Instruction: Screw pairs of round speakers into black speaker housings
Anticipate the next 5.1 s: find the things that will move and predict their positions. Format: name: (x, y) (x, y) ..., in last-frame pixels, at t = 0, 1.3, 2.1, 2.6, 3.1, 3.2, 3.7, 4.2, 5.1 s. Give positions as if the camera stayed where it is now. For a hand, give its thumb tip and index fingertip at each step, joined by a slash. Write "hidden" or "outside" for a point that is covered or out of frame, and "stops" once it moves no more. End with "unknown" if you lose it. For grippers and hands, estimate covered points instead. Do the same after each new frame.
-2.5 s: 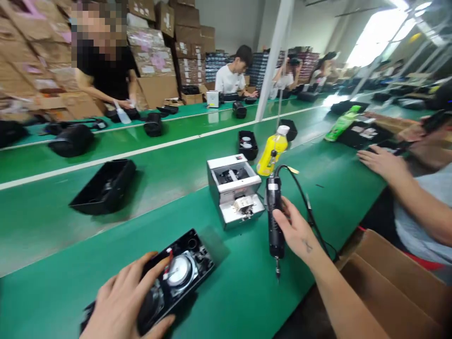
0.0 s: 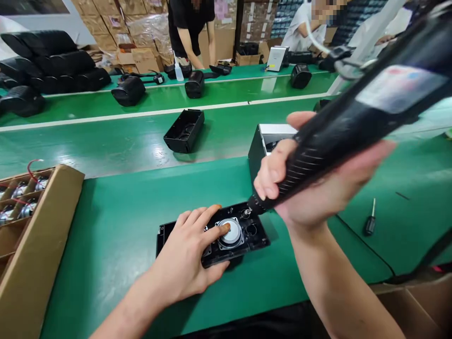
black electric screwdriver: hidden (402, 144) (408, 159) (392, 153) (342, 136) (324, 138) (278, 147) (267, 144) (250, 145)
left hand: (221, 258)/(227, 231) (239, 221)/(245, 222) (241, 222)/(244, 223) (241, 223)/(243, 224) (237, 257)/(233, 222) (236, 262)/(231, 224) (229, 255)/(231, 226) (229, 254)/(232, 225) (228, 250)/(231, 227)

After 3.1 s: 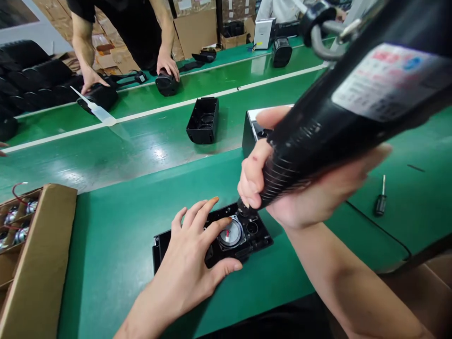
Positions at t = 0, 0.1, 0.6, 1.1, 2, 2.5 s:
black electric screwdriver: hidden (321, 116) (265, 135) (253, 133) (231, 138) hidden
left hand: (239, 261)/(231, 223) (239, 266)/(229, 225) (231, 258)/(230, 227) (231, 257)/(230, 226) (229, 253)/(230, 227) (241, 264)/(242, 247)

